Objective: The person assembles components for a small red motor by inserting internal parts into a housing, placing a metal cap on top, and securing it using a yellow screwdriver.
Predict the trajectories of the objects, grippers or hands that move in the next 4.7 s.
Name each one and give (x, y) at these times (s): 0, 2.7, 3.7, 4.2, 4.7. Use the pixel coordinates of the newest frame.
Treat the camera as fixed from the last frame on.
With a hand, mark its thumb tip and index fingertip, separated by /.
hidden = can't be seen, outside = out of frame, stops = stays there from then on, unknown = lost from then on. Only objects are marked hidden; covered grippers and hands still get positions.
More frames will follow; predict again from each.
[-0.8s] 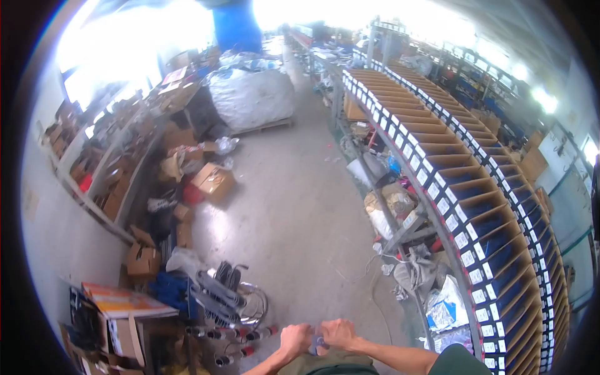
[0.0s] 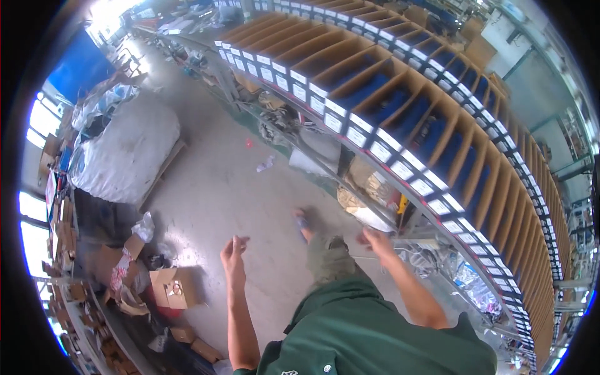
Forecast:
beige rectangular plastic tray: hidden (155, 4) (191, 6) stops
left hand: (238, 236)/(243, 236) (141, 57)/(141, 58) (159, 26)/(160, 29) (159, 29)/(159, 30) (151, 35)/(152, 35)
right hand: (365, 227)/(358, 231) (149, 3)/(148, 3) (189, 9)/(189, 11) stops

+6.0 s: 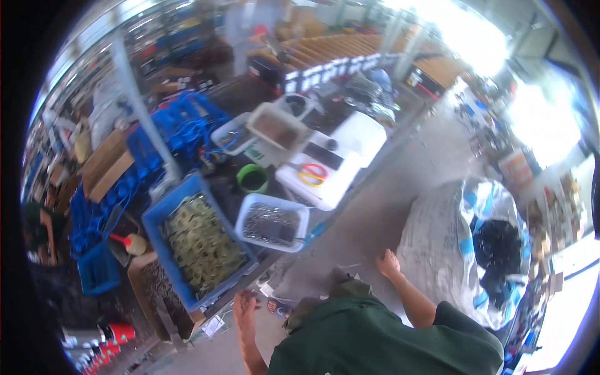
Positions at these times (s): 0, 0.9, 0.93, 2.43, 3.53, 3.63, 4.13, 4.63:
left hand: (253, 300)/(248, 290) (414, 169)/(411, 168) (414, 165)/(411, 164) (446, 118)/(445, 119) (460, 105)/(459, 105) (464, 104)/(463, 104) (463, 105)/(463, 105) (474, 98)/(474, 98)
right hand: (378, 259)/(384, 253) (431, 224)/(429, 226) (431, 224)/(430, 225) (469, 167)/(469, 169) (482, 131)/(481, 132) (481, 132)/(481, 133) (487, 124)/(487, 125) (483, 118)/(482, 119)

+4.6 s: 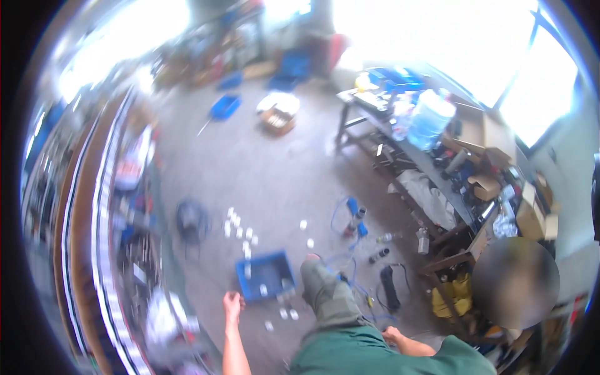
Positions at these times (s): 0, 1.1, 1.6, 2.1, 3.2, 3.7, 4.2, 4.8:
left hand: (241, 293)/(242, 293) (164, 128)/(164, 129) (170, 133)/(170, 136) (159, 102)/(159, 104) (137, 100)/(137, 102) (120, 112)/(121, 113) (109, 127)/(110, 126) (96, 141)/(96, 141)
right hand: (382, 336)/(385, 338) (250, 138)/(251, 140) (216, 85)/(217, 86) (203, 75)/(204, 75) (161, 80)/(163, 80) (140, 95)/(141, 95) (109, 115)/(109, 115) (84, 150)/(85, 149)

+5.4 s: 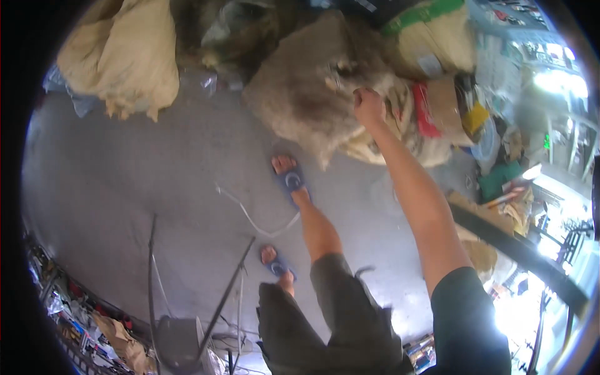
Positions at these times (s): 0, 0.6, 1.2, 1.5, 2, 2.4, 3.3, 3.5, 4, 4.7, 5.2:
left hand: (251, 342)/(254, 342) (255, 364)/(257, 365) (263, 315)/(267, 315) (284, 325)/(289, 322) outside outside outside outside outside outside outside
right hand: (356, 94)/(356, 92) (338, 105)/(340, 106) (389, 86)/(389, 88) (385, 118)/(384, 110) outside outside outside outside outside outside outside

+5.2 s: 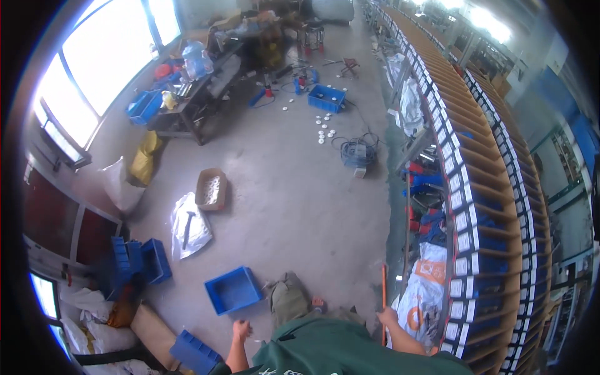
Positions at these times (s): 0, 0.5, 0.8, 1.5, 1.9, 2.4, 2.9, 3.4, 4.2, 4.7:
thin small strip: hidden (353, 186) (355, 128) (352, 43) (335, 30) (308, 23) (304, 43) hidden hidden hidden
left hand: (246, 321)/(246, 323) (241, 169)/(241, 171) (271, 90)/(271, 92) (280, 70)/(281, 72) (294, 43)/(293, 44) (305, 37)/(306, 38) (326, 60)/(327, 62) (307, 70)/(305, 71) stops
right hand: (374, 312)/(381, 311) (356, 176)/(361, 178) (357, 153)/(360, 154) (351, 43)/(353, 44) (336, 28)/(337, 28) (307, 22)/(307, 23) (303, 43)/(303, 43) (304, 63)/(303, 62) stops

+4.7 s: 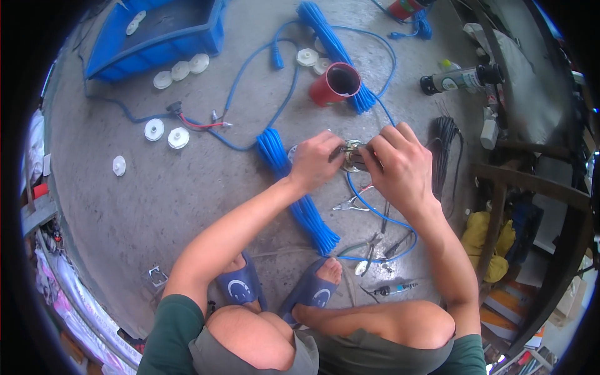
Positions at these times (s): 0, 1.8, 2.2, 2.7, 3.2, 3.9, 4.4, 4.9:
small motor core with red windings: (358, 157) (362, 157) (362, 157) (354, 155) (370, 158) (365, 156) (352, 154) (351, 147)
left hand: (343, 153)/(342, 146) (347, 155)/(349, 151) (346, 150)/(344, 151) (346, 152)/(345, 147) (344, 153)/(349, 148) (340, 154)/(345, 152) (345, 152)/(346, 149) (372, 150)/(355, 145)
right hand: (370, 152)/(380, 158) (377, 148)/(371, 126) (377, 153)/(372, 133) (357, 121)/(365, 116) (332, 80)/(331, 74) (378, 134)/(379, 114) (370, 153)/(373, 149) (397, 166)/(402, 168)

